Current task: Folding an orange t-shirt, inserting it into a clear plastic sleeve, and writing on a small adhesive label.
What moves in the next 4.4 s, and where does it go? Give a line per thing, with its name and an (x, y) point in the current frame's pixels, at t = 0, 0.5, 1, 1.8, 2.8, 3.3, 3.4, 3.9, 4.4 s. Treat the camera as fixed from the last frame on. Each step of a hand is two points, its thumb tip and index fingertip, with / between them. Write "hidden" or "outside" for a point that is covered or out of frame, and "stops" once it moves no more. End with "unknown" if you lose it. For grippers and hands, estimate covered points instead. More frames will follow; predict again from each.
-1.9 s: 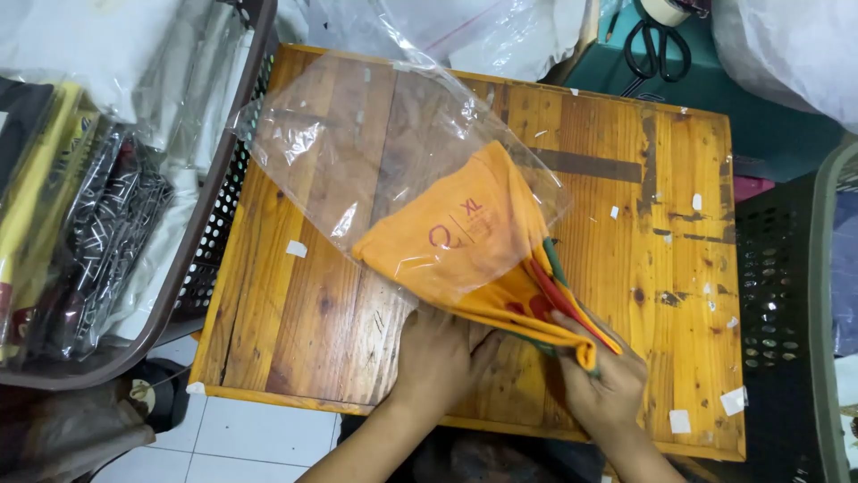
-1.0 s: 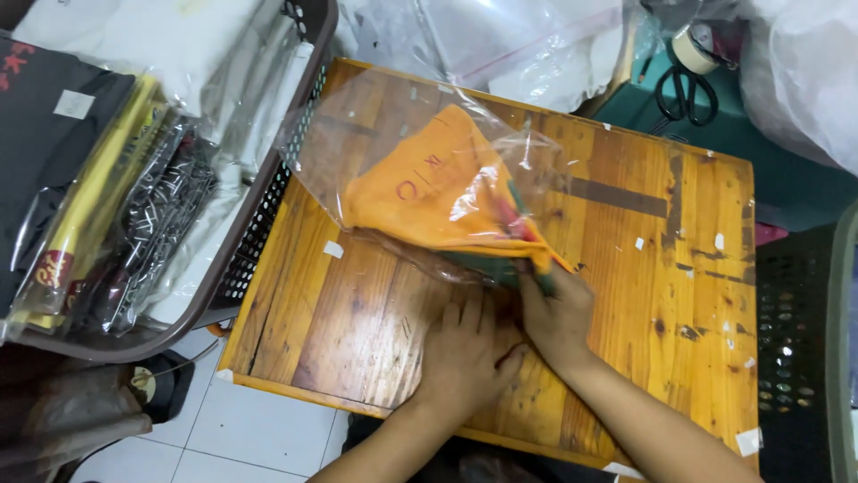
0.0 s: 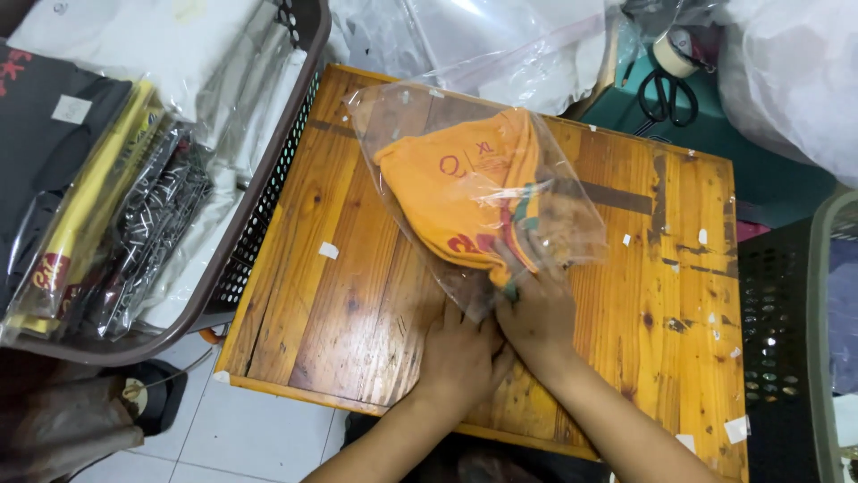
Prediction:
orange printed t-shirt: (463, 192) (442, 147) (440, 151) (468, 177) (454, 171) (450, 173) (456, 176) (455, 176) (458, 262)
clear plastic sleeve: (472, 195) (479, 194) (477, 190) (486, 205) (470, 204) (472, 210) (472, 202) (462, 203) (462, 286)
left hand: (513, 345)/(498, 289) (514, 343)/(500, 316) (514, 345)/(498, 301) (513, 340)/(505, 299) (517, 349)/(509, 320) (452, 288)/(452, 255) (438, 217)/(422, 171) (462, 290)/(462, 227) (419, 329)/(427, 293)
right hand: (506, 289)/(496, 242) (486, 227)/(481, 186) (471, 250)/(461, 204) (491, 220)/(522, 175) (436, 269)/(416, 226) (500, 283)/(503, 202) (519, 288)/(512, 211) (558, 213)/(582, 155) (498, 292)/(519, 226)

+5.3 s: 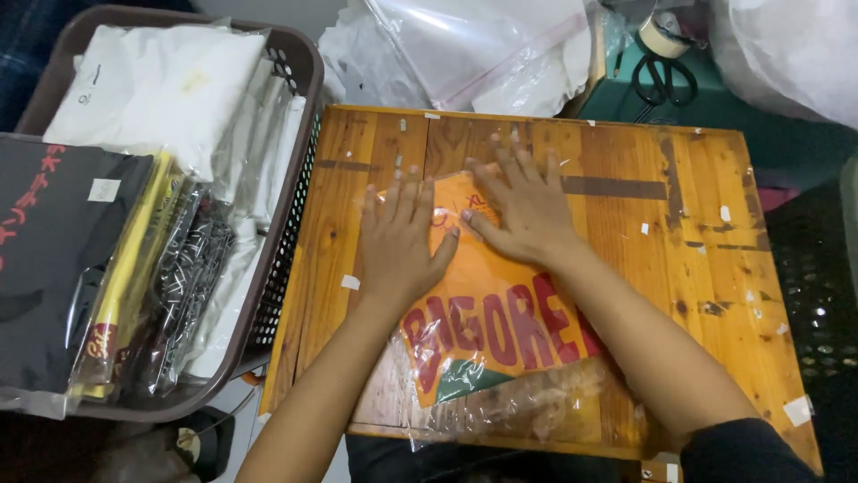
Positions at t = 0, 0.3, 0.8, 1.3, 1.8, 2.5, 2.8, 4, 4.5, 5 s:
orange printed t-shirt: (480, 284) (476, 277) (469, 277) (476, 282) (483, 340) (479, 354) (478, 361) (474, 364) (492, 390) (493, 384)
clear plastic sleeve: (483, 303) (482, 292) (477, 302) (481, 298) (482, 360) (479, 361) (478, 365) (472, 366) (492, 390) (493, 384)
left hand: (453, 231)/(430, 182) (433, 224)/(413, 175) (495, 416)/(465, 334) (417, 421)/(412, 425) (368, 471)/(379, 445) outside/(387, 478) outside (365, 463)/(376, 444) outside/(381, 457) outside/(376, 436)
right hand: (462, 216)/(469, 164) (529, 183)/(512, 139) (562, 338)/(558, 283) (604, 349)/(609, 363) (600, 481)/(599, 476) outside outside (584, 451)/(571, 464) outside outside/(593, 448)

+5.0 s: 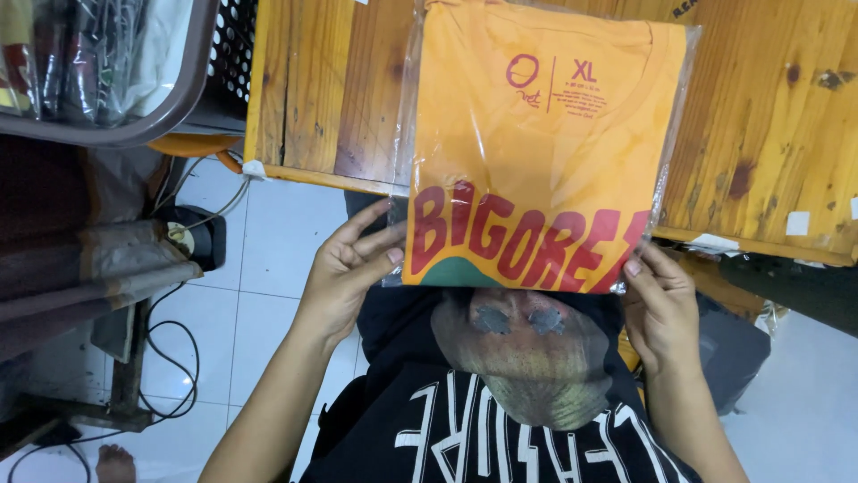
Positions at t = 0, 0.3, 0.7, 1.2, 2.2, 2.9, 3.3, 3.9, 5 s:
orange printed t-shirt: (536, 150) (536, 147) (532, 162) (534, 189) outside outside (581, 59) outside (583, 18)
clear plastic sleeve: (536, 150) (533, 150) (529, 164) (531, 191) outside outside (581, 59) outside (583, 19)
left hand: (400, 254)/(390, 201) (405, 253)/(389, 203) (407, 262)/(389, 205) (400, 275)/(378, 224) (456, 33)/outside (597, 15)/outside (558, 172)/(502, 52) outside (606, 7)/outside
right hand: (628, 265)/(628, 232) (638, 262)/(647, 249) (636, 264)/(673, 277) (642, 284)/(683, 280) (712, 72)/outside (616, 28)/outside (595, 150)/(625, 57) outside (591, 27)/outside

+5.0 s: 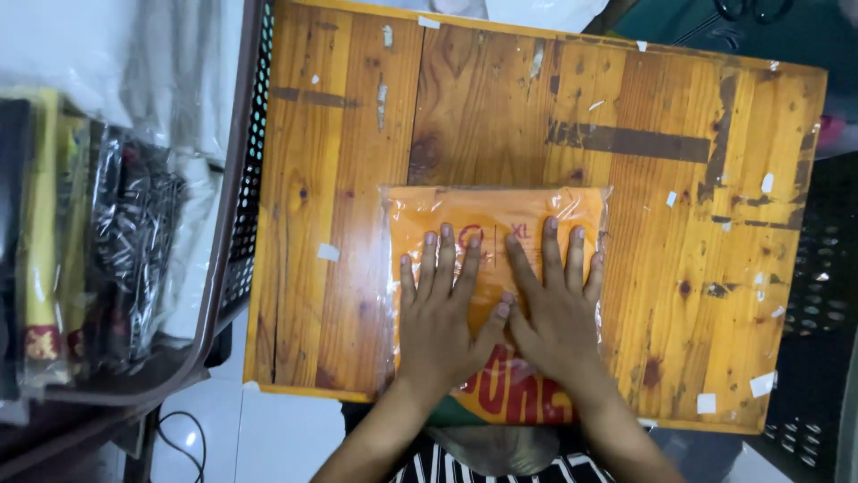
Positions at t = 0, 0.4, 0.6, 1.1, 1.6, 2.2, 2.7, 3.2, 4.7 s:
orange printed t-shirt: (493, 306) (494, 313) (491, 309) (481, 297) (483, 277) (385, 186) (384, 190) (391, 204) (391, 204)
clear plastic sleeve: (493, 306) (494, 313) (491, 309) (481, 299) (483, 277) (385, 186) (391, 194) (395, 207) (395, 207)
left hand: (508, 304)/(477, 238) (484, 267)/(442, 202) (468, 261)/(433, 202) (450, 292)/(407, 215) (477, 349)/(410, 280) (339, 246)/(298, 183) (519, 121)/(492, 57) (528, 128)/(494, 66) (536, 165)/(525, 138)
right hand: (505, 297)/(510, 240) (528, 249)/(547, 193) (530, 242)/(544, 192) (591, 221)/(598, 140) (549, 334)/(562, 274) (459, 265)/(446, 213) (557, 213)/(516, 181) (570, 195)/(523, 189) outside

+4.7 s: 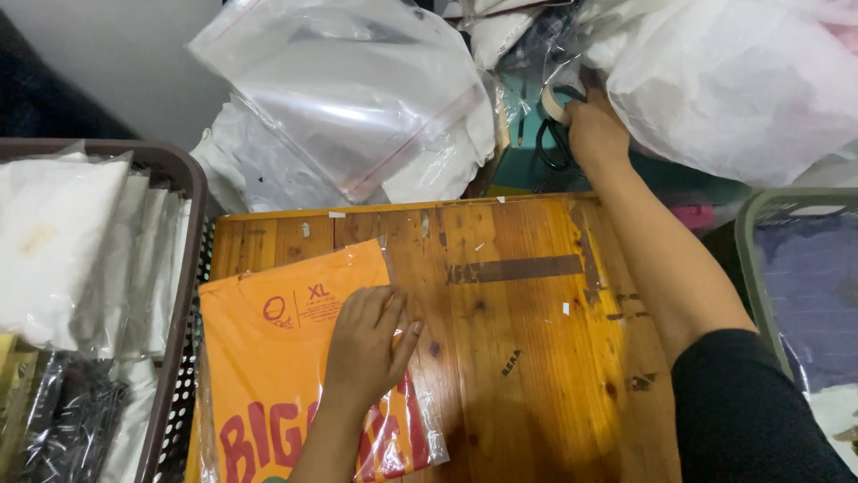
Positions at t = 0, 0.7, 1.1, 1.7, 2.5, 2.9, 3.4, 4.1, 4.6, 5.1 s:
roll of masking tape: (560, 102) (475, 347) (456, 354) (488, 356) (481, 362) (486, 368) (479, 366) (489, 374) (480, 372) (502, 369)
small black thread snips: (574, 93) (507, 334) (522, 341) (525, 333) (540, 355) (528, 343) (539, 350) (527, 333) (533, 339) (553, 325)
left hand: (417, 322)/(405, 302) (488, 378)/(476, 361) (441, 338)/(449, 331) (506, 399)/(508, 388) (497, 394)/(484, 410) (502, 400)/(498, 404) (498, 392)/(496, 389) (503, 399)/(501, 394) (500, 394)/(498, 391) (514, 405)/(511, 395)
right hand: (583, 122)/(575, 129) (504, 354)/(496, 349) (507, 360)/(498, 352) (515, 344)/(503, 360) (520, 359)/(513, 361) (518, 356)/(514, 354) (513, 361)/(510, 360) (528, 351)/(524, 363) (503, 361)/(504, 353) (535, 334)/(535, 342)

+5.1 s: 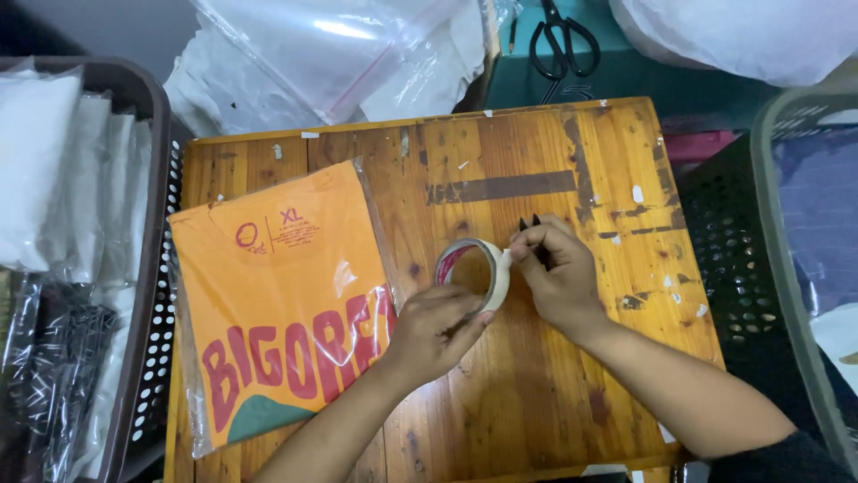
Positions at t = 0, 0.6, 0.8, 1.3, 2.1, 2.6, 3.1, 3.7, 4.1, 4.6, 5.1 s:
roll of masking tape: (473, 276) (474, 332) (479, 338) (467, 325) (475, 327) (480, 337) (460, 317) (463, 319) (463, 317) (470, 324) (472, 324)
small black thread snips: (534, 233) (509, 286) (518, 273) (528, 225) (525, 290) (539, 263) (507, 257) (488, 281) (486, 280) (480, 292) (480, 295)
left hand: (489, 315)/(486, 306) (516, 357)/(490, 279) (513, 350)/(501, 313) (503, 354)/(458, 294) (507, 358)/(462, 294) (515, 361)/(503, 310) (496, 344)/(481, 282) (498, 340)/(482, 281) (499, 335)/(478, 276) (508, 336)/(488, 275) (506, 337)/(484, 278)
right hand: (513, 243)/(514, 253) (480, 319)/(486, 318) (500, 291)/(500, 299) (534, 244)/(508, 247) (489, 314)/(499, 300) (495, 283)/(519, 241) (507, 257)/(501, 248) (488, 274)/(502, 295) (493, 262)/(493, 287) (487, 279)/(496, 300) (485, 282)/(499, 307)

